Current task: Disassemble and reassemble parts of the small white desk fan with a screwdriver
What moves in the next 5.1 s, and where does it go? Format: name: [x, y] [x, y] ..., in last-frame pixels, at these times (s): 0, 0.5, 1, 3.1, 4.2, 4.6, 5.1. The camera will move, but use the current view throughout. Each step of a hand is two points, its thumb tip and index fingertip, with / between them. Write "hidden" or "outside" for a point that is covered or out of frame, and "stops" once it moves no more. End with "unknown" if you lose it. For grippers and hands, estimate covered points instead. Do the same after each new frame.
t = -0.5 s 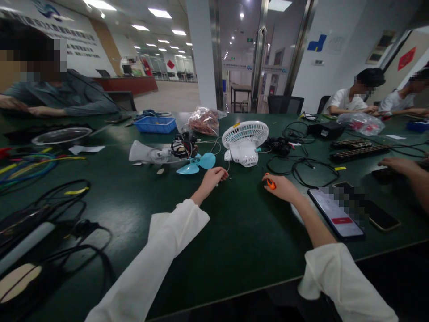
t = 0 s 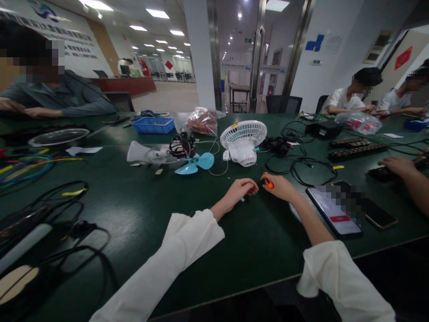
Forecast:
fan motor assembly with blue blades: [181, 149] [181, 149] [181, 149] [185, 165] [186, 190] stops
left hand: [254, 187]/[258, 189] [251, 180]/[254, 188] [253, 183]/[256, 191] [188, 201]/[192, 205] [253, 213]/[244, 227] [199, 212]/[211, 271] [181, 226]/[216, 292]
right hand: [265, 186]/[261, 181] [260, 191]/[260, 182] [260, 191]/[259, 182] [261, 191]/[260, 182] [237, 183]/[232, 176] [235, 184]/[231, 185] [234, 185]/[230, 185]

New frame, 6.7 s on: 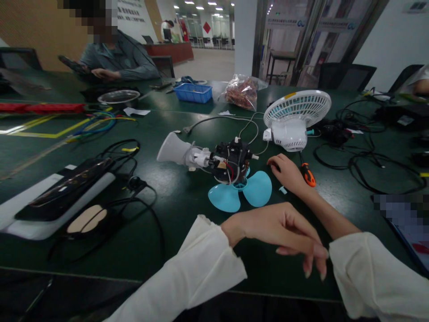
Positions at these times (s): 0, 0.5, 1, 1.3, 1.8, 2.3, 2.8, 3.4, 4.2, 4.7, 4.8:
fan motor assembly with blue blades: [231, 164] [231, 164] [239, 158] [244, 160] [249, 163] stops
left hand: [337, 257]/[321, 278] [259, 163]/[258, 135] [245, 145]/[243, 140] [246, 149]/[249, 143] [251, 152]/[257, 146] stops
right hand: [274, 166]/[267, 165] [273, 165]/[267, 165] [273, 164]/[268, 164] [273, 164]/[268, 164] [273, 164]/[268, 164] [277, 167]/[271, 166] [282, 176]/[276, 174] stops

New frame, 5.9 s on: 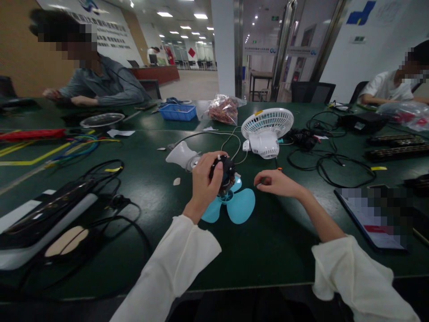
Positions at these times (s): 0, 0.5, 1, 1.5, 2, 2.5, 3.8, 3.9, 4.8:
small light blue plastic knob: [256, 187] [252, 180] [246, 178] [246, 176] [244, 181] [241, 179] stops
right hand: [259, 189]/[255, 189] [254, 178]/[249, 178] [249, 180]/[247, 173] [249, 180]/[249, 175] [249, 181]/[250, 179] [245, 184]/[249, 178] [246, 177]/[245, 170] [249, 172]/[246, 170] [258, 174]/[257, 177]

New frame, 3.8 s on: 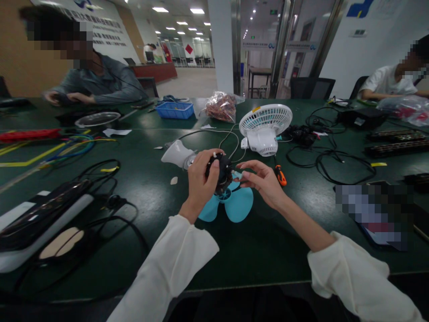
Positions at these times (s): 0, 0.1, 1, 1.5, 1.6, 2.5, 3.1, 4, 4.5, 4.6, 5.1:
tiny metal screw: hidden hidden [257, 180] hidden hidden hidden [247, 172] [242, 177] stops
right hand: [243, 175]/[242, 169] [246, 171]/[243, 168] [256, 172]/[255, 175] [258, 181]/[256, 180] [258, 180]/[256, 180] [258, 181]/[254, 181] [251, 174]/[251, 166] [246, 181]/[245, 177] stops

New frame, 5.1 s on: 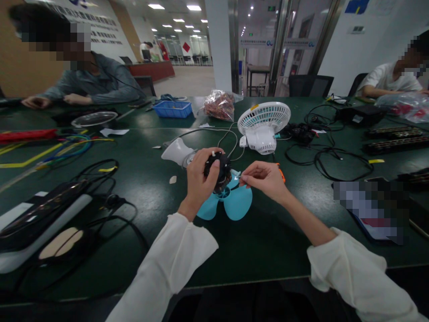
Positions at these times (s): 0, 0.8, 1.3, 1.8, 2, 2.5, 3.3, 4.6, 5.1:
orange and black screwdriver: [281, 173] [281, 173] [281, 173] [281, 173] [281, 173] [281, 173] [281, 173] [281, 173] [292, 173]
left hand: [218, 161]/[223, 155] [218, 161]/[223, 154] [218, 161]/[223, 154] [218, 161]/[223, 154] [218, 161]/[223, 154] [218, 161]/[223, 154] [217, 161]/[222, 154] [236, 172]/[237, 169] [237, 173]/[238, 169]
right hand: [242, 180]/[244, 178] [239, 181]/[242, 178] [239, 179]/[242, 176] [240, 178]/[241, 175] [240, 177]/[241, 175] [239, 177]/[242, 174] [243, 175]/[240, 176] [279, 164]/[282, 161] [287, 174]/[287, 174]

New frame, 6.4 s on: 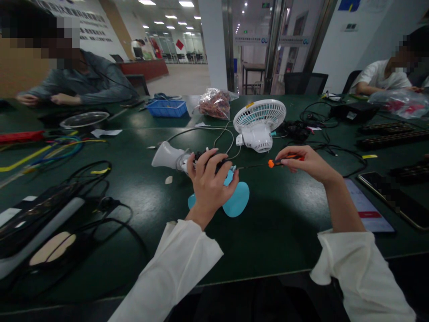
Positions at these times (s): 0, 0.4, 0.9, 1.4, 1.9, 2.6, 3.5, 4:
orange and black screwdriver: [282, 162] [279, 162] [277, 162] [272, 160] stops
right hand: [281, 164]/[276, 161] [278, 164]/[275, 162] [278, 170]/[276, 158] [272, 162]/[269, 155] [272, 161]/[269, 149] [273, 159]/[270, 151] stops

